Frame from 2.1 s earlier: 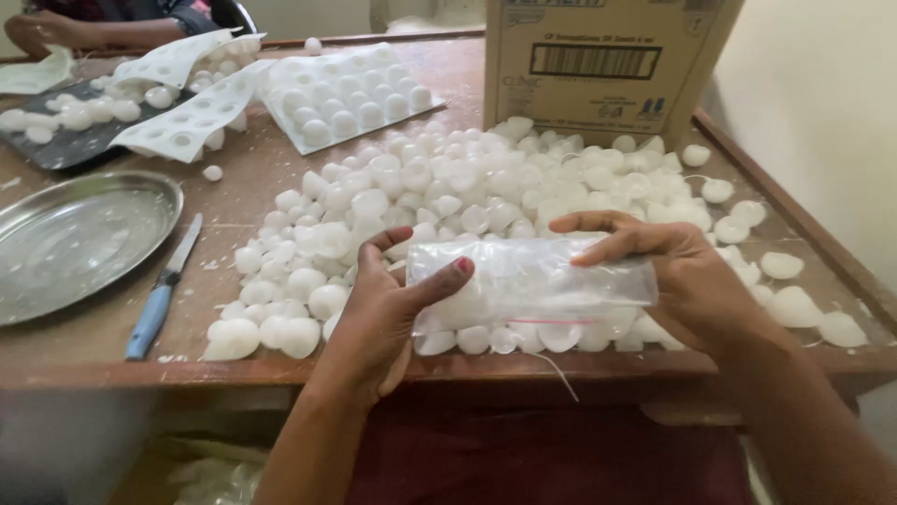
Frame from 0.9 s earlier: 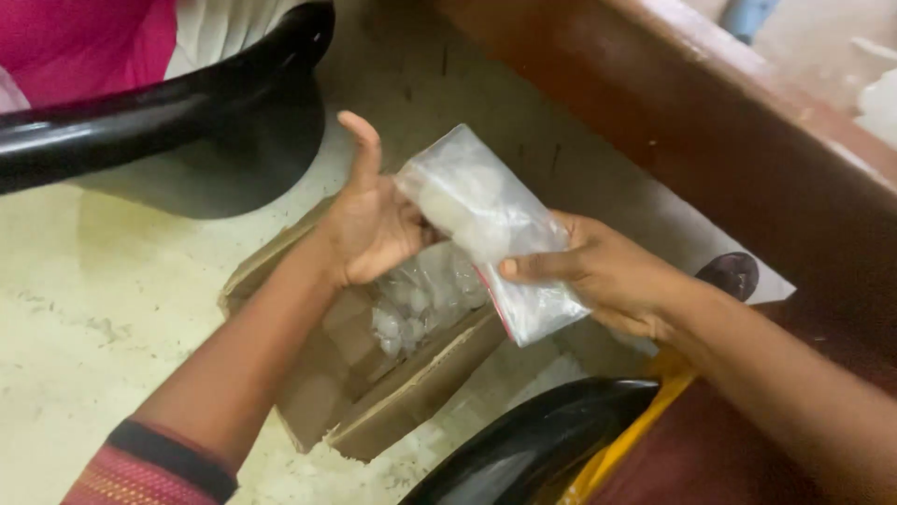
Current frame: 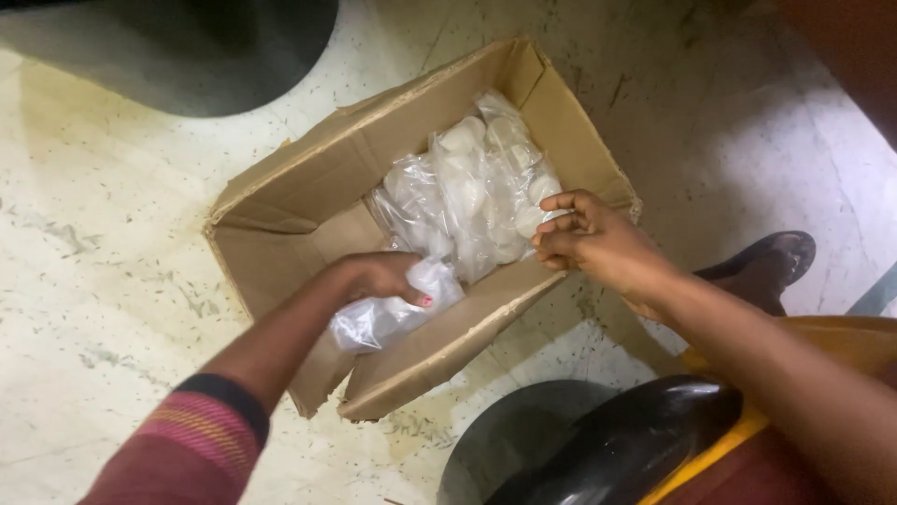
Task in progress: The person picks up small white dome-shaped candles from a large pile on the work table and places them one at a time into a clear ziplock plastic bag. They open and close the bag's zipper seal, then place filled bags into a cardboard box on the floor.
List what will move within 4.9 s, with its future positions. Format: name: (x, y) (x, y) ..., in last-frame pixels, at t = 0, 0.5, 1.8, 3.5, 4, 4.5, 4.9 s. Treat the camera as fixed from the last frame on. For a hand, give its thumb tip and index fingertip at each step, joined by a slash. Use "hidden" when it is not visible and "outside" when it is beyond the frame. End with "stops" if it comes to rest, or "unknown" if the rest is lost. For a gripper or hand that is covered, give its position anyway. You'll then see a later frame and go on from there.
folded clear ziplock bag of candles: (397, 304) (421, 288) hidden hidden hidden hidden hidden
left hand: (428, 305)/(429, 273) (432, 276)/(407, 254) unknown
right hand: (545, 240)/(546, 208) (552, 246)/(556, 208) outside unknown

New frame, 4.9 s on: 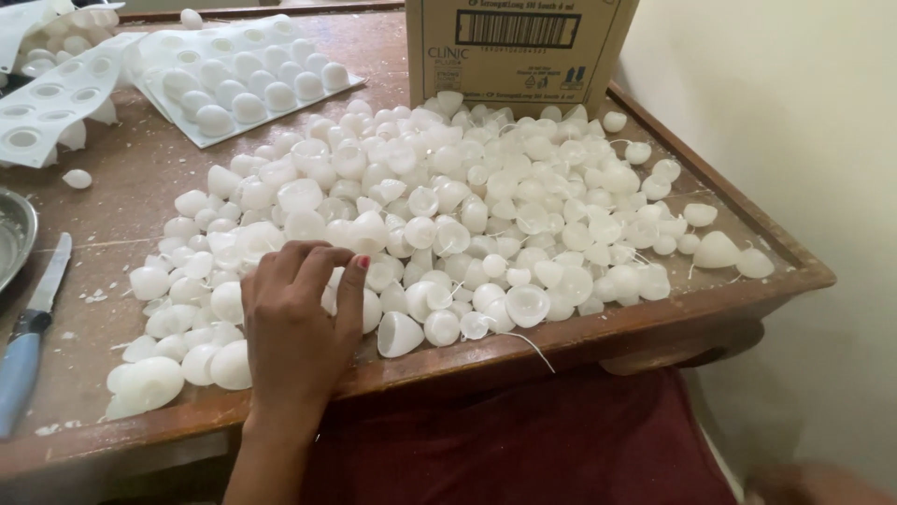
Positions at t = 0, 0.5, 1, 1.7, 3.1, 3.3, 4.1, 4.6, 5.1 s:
clear ziplock bag: hidden (502, 146) (446, 171) (435, 60) (518, 201) (512, 195) (431, 123) (421, 123) (419, 102)
left hand: (364, 263)/(352, 263) (514, 200)/(453, 139) (422, 133)/(446, 141) (357, 118)/(347, 99) (444, 114)/(401, 84) (448, 106)/(435, 111) (325, 92)/(319, 105) (369, 85)/(354, 100) (341, 107)/(347, 124)
right hand: (722, 412)/(721, 410) (523, 98)/(517, 124) (464, 125)/(455, 106) (502, 103)/(497, 104) (484, 136)/(486, 140) (484, 139)/(481, 142) (519, 77)/(528, 76) (490, 128)/(488, 107) (494, 141)/(484, 138)

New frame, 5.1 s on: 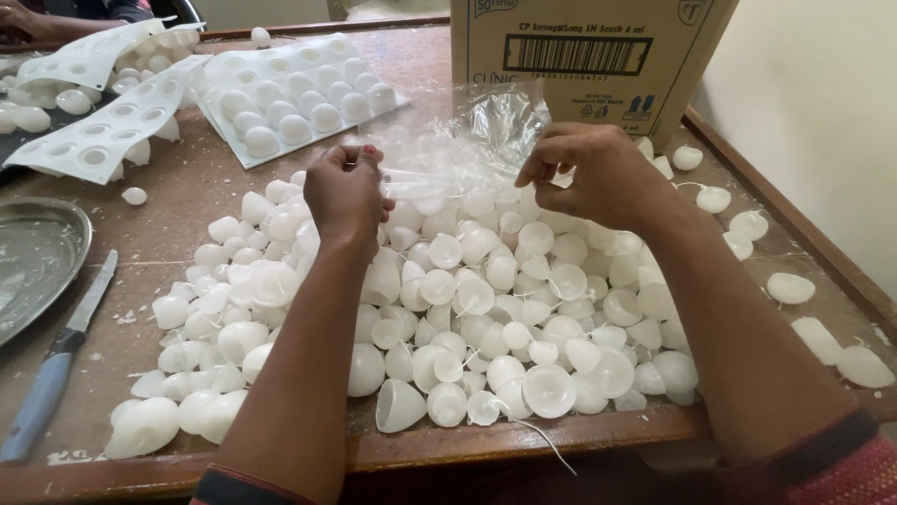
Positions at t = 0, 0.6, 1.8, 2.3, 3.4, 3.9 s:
clear ziplock bag: (455, 143) (444, 143) (438, 167) (422, 150) (472, 139) (458, 163)
white dome candle: hidden hidden hidden hidden (470, 193) (449, 182)
left hand: (375, 145)/(382, 161) (353, 140)/(354, 151) (451, 194)/(442, 160) (389, 152)/(402, 145) (474, 207)/(484, 157) (413, 173)/(450, 140)
right hand: (535, 188)/(524, 184) (555, 187)/(546, 175) (484, 183)/(476, 147) (465, 277)/(453, 235) (467, 230)/(487, 159) (487, 212)/(478, 173)

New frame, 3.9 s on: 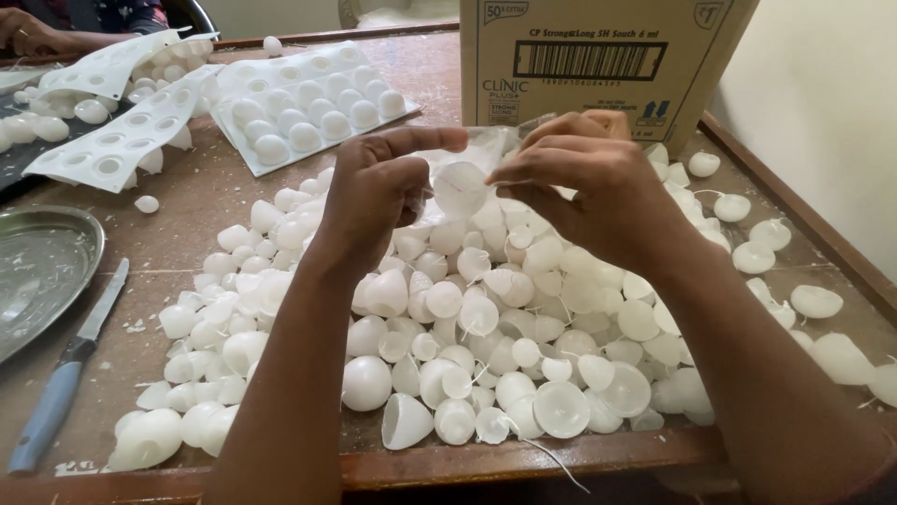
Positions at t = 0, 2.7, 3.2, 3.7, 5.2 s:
clear ziplock bag: (469, 168) (445, 272) (430, 264) (454, 253) (269, 191)
white dome candle: (460, 188) (463, 297) (451, 282) (468, 306) hidden
right hand: (499, 217)/(490, 178) (445, 258)/(452, 254) (445, 242)/(456, 230) (484, 295)/(484, 287) (375, 309)/(353, 277)

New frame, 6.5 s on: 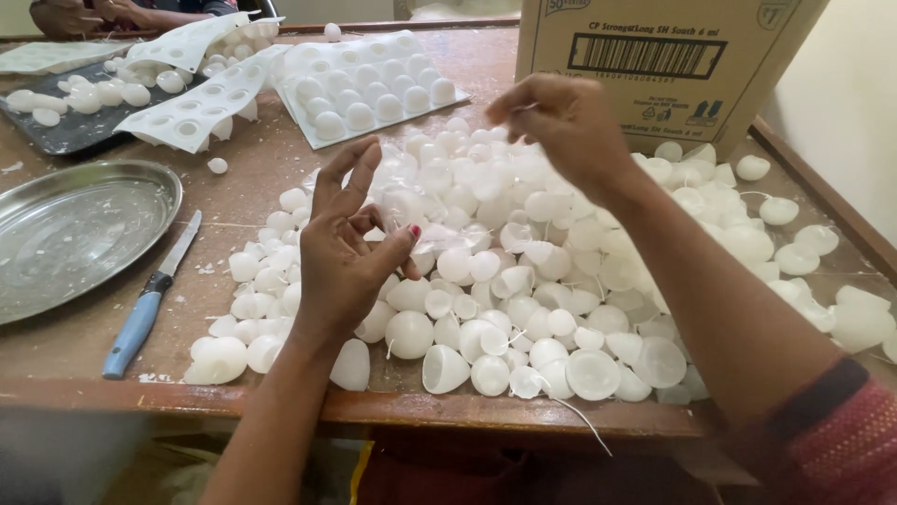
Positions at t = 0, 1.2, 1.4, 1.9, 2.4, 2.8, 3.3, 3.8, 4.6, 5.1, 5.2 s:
clear ziplock bag: (406, 196) (344, 215) (343, 215) (357, 225) (472, 160) (506, 162) (614, 181) (615, 183) (467, 135) (462, 146) (470, 161)
white dome candle: hidden (412, 172) (380, 201) hidden hidden hidden hidden hidden hidden hidden hidden
left hand: (409, 234)/(381, 144) (356, 235)/(340, 140) (360, 238)/(349, 145) (363, 242)/(350, 142) (341, 194)/(343, 185) (463, 184)/(464, 149) (523, 220)/(524, 194) (527, 226)/(526, 231) (409, 163)/(413, 165) (470, 180)/(452, 173) (473, 175)/(465, 181)
right hand: (509, 124)/(494, 124) (419, 186)/(438, 147) (418, 202)/(387, 175) (416, 258)/(398, 219) (535, 82)/(536, 65) (552, 83)/(553, 50) (579, 76)/(565, 77) (579, 76)/(558, 93) (508, 152)/(496, 162) (527, 140)/(511, 144) (520, 144)/(508, 146)

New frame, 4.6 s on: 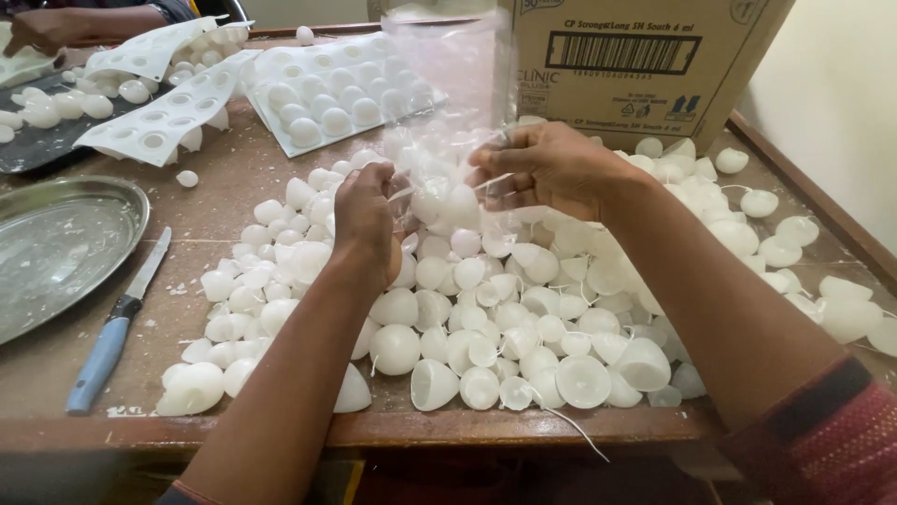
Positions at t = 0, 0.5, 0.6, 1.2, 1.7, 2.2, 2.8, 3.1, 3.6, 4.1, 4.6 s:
clear ziplock bag: (446, 133) (442, 144) (450, 160) (481, 211) (480, 220) (488, 219) (489, 227) (484, 224) (480, 215) stops
left hand: (387, 164)/(392, 165) (451, 180)/(433, 172) (454, 175)/(446, 180) (429, 166)/(431, 158) (404, 175)/(406, 162) (399, 173)/(403, 167) (403, 174)/(410, 171) (390, 160)/(407, 159) (433, 175)/(399, 148) (434, 172)/(395, 145) (445, 188)/(439, 164)
right hand: (489, 150)/(477, 160) (507, 137)/(491, 141) (501, 142)/(488, 144) (510, 150)/(505, 147) (537, 142)/(523, 144) (504, 123)/(511, 119) (492, 123)/(492, 158) (493, 174)/(490, 157) (509, 155)/(518, 111) (519, 156)/(519, 128) (530, 150)/(525, 140)

